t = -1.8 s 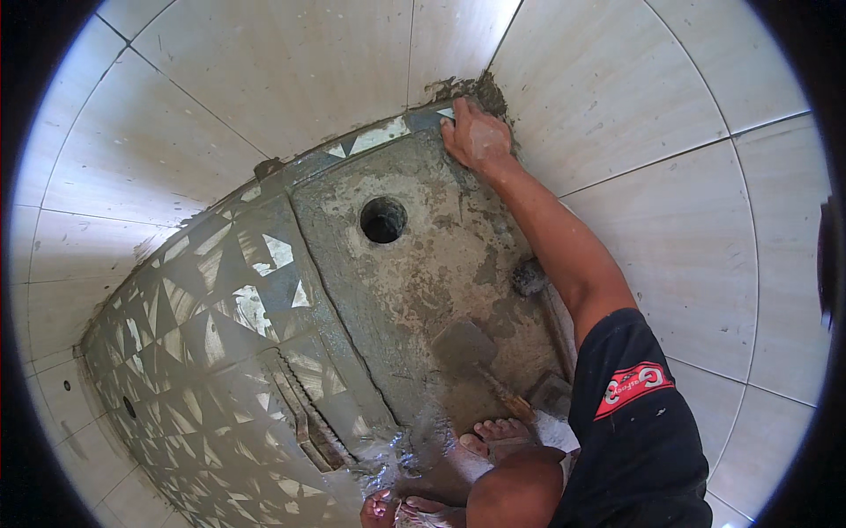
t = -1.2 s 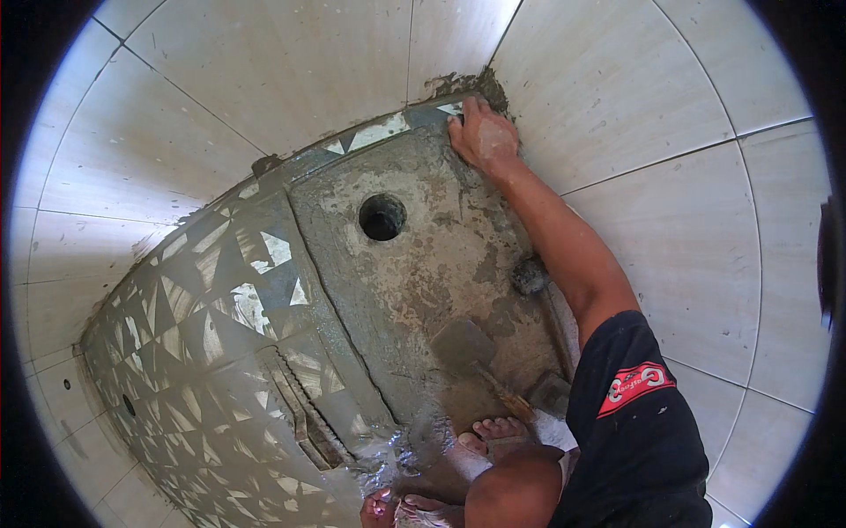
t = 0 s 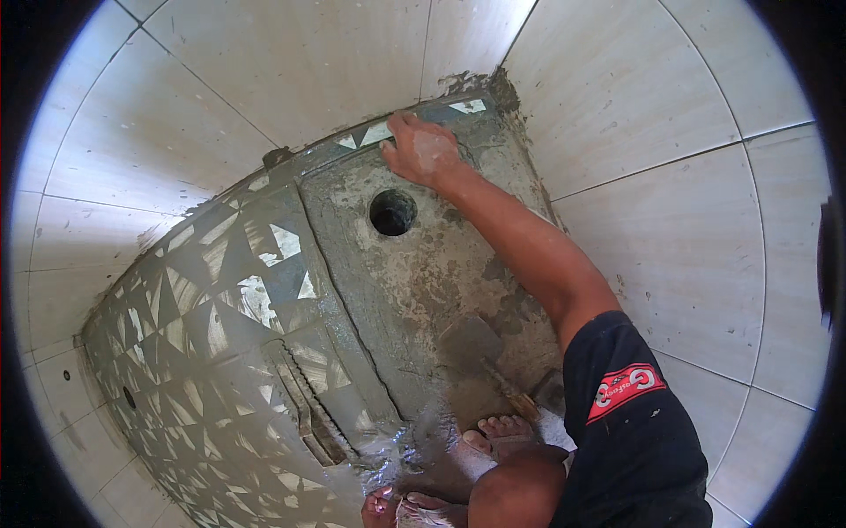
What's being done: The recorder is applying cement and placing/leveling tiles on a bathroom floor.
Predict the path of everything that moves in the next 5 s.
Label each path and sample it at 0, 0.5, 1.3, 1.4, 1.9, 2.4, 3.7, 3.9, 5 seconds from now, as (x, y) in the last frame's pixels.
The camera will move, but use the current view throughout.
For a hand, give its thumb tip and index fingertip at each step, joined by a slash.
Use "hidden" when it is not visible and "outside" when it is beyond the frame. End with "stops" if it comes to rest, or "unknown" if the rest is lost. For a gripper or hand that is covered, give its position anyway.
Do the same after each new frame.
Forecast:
left hand: (392, 494)/(388, 489) (396, 493)/(391, 487) (392, 493)/(389, 489) (391, 494)/(388, 489) (394, 492)/(389, 487) (392, 491)/(386, 482) (385, 493)/(376, 481) (386, 498)/(376, 485) (384, 514)/(373, 510)
right hand: (388, 148)/(396, 127) (401, 147)/(414, 128) (403, 132)/(414, 119) (414, 127)/(424, 115) (423, 123)/(428, 108) (463, 124)/(480, 109) (445, 235)/(458, 207) (467, 208)/(471, 204) (477, 102)/(477, 105)

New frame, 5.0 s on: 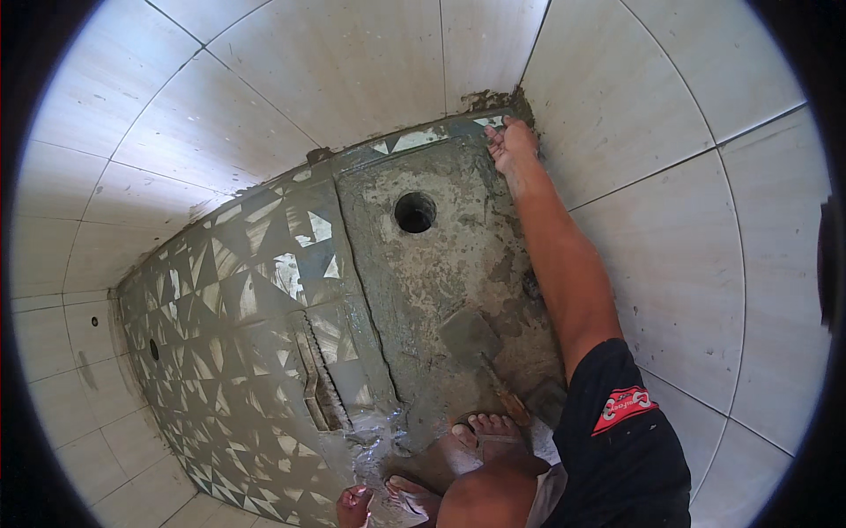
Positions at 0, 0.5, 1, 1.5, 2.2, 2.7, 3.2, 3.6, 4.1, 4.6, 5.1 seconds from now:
narrow grey patterned tile strip: (481, 125) (482, 126) (488, 129) (499, 140) (494, 211) (369, 467) (349, 461) (328, 464) (333, 467) (337, 462) (336, 452)
cement trowel with orange handle: (484, 359) (484, 359) (484, 359) (484, 359) (484, 359) (484, 359) (499, 346) (467, 407) (452, 429) (441, 409) (459, 410)
left hand: (368, 493)/(360, 488) (374, 497)/(369, 494) (377, 495)/(372, 490) (377, 495)/(372, 490) (386, 487)/(377, 479) (407, 470)/(392, 453) (372, 463)/(374, 451) (342, 467)/(351, 457) (349, 467)/(355, 459) (355, 464)/(359, 455) (350, 460)/(356, 450)
right hand: (505, 117)/(505, 120) (505, 116)/(507, 119) (497, 98)/(497, 104) (485, 104)/(485, 117) (509, 185)/(503, 192) (381, 461)/(391, 448) (510, 387)/(524, 369) (500, 426)/(506, 405) (471, 439)/(471, 416) (461, 424)/(463, 405) (496, 429)/(496, 405)

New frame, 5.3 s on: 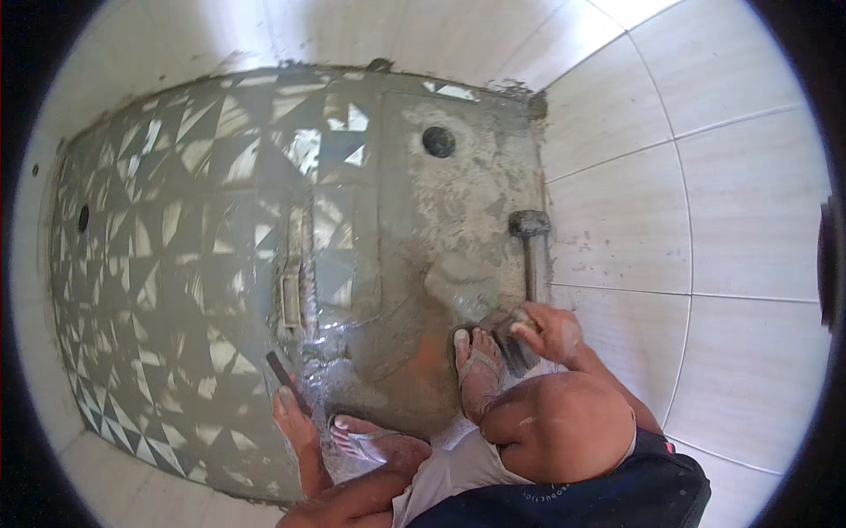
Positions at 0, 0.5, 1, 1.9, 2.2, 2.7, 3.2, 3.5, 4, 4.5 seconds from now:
narrow grey patterned tile strip: (286, 379) (296, 391) (305, 405) (312, 395) (313, 394) (311, 386) stops
cement trowel with orange handle: (486, 298) (532, 129) (523, 113) (535, 121) (531, 128) (532, 142) (522, 128) (518, 119) (535, 125) (525, 147)
left hand: (287, 389)/(293, 380) (293, 397)/(301, 389) (299, 412)/(310, 406) (315, 410)/(321, 412) (318, 411)/(322, 410) (317, 404)/(320, 403) (317, 406)/(317, 401) (320, 407)/(319, 402) (323, 407)/(322, 402) (321, 407)/(312, 394)
right hand: (515, 329)/(523, 308) (544, 139)/(554, 147) (529, 117)/(541, 124) (544, 120)/(555, 132) (543, 130)/(557, 145) (540, 141)/(555, 156) (529, 136)/(539, 146) (525, 125)/(540, 136) (539, 125)/(550, 137) (537, 151)/(544, 156)

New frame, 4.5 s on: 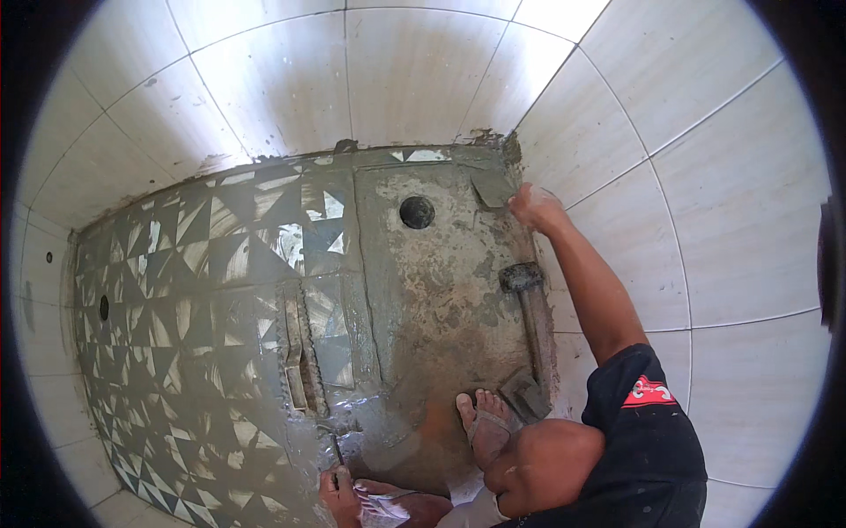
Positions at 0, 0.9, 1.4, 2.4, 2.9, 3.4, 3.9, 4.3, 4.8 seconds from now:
narrow grey patterned tile strip: (338, 455) (341, 457) (340, 454) (314, 387) (404, 240) (479, 162) stops
cement trowel with orange handle: (504, 197) (507, 177) (503, 196) (488, 278) stops
left hand: (345, 472)/(335, 461) (348, 474)/(335, 464) (346, 466)/(337, 460) (327, 401)/(309, 381) (379, 303)/(359, 253) (361, 371)/(346, 321) (343, 377)/(318, 333) (345, 371)/(324, 330) (341, 379)/(319, 340)
right hand: (515, 198)/(525, 201) (519, 193)/(514, 191) (509, 207)/(515, 215) (406, 341)/(416, 331) (414, 239)/(407, 248) (486, 162)/(486, 170) stops

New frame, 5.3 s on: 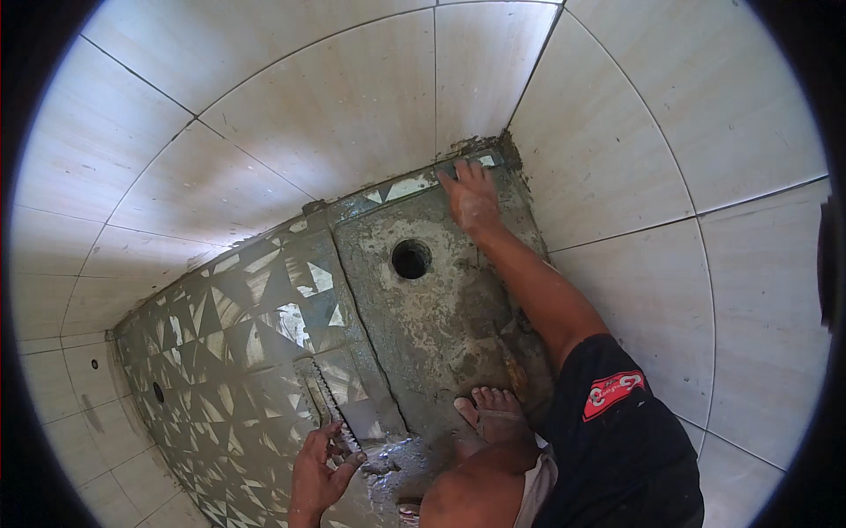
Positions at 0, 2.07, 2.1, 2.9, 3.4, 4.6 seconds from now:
right hand: (451, 189)/(445, 174) (464, 191)/(444, 173) (464, 191)/(444, 173) (469, 190)/(450, 171) (465, 187)/(450, 171) (474, 186)/(456, 167)

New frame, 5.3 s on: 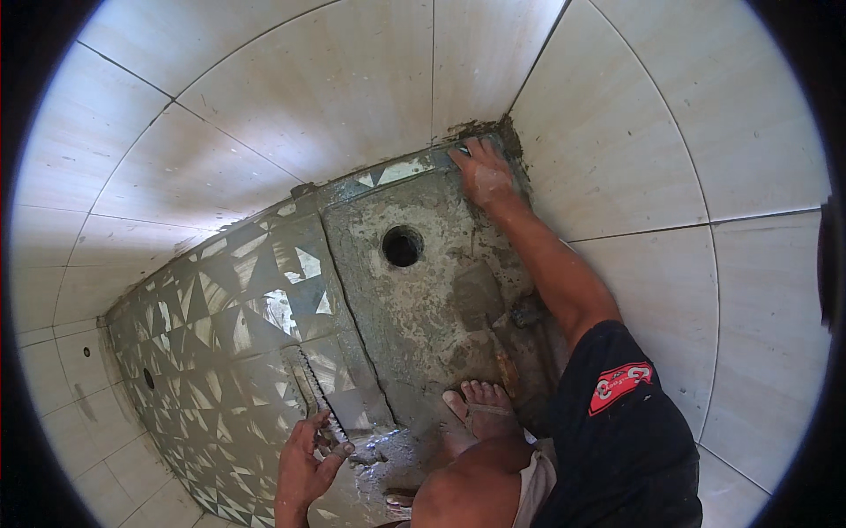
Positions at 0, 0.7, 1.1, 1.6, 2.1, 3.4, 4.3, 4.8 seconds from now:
left hand: (350, 451)/(325, 418) (350, 449)/(325, 416) (349, 451)/(324, 417) (350, 450)/(325, 417) (351, 449)/(327, 416) (348, 467)/(322, 431) (348, 468)/(321, 430) (353, 475)/(326, 432)
right hand: (468, 170)/(453, 152) (463, 178)/(448, 161) (453, 190)/(443, 176) (461, 170)/(446, 152) (462, 168)/(451, 152) (453, 220)/(451, 205) (472, 164)/(464, 149) (454, 233)/(456, 215)

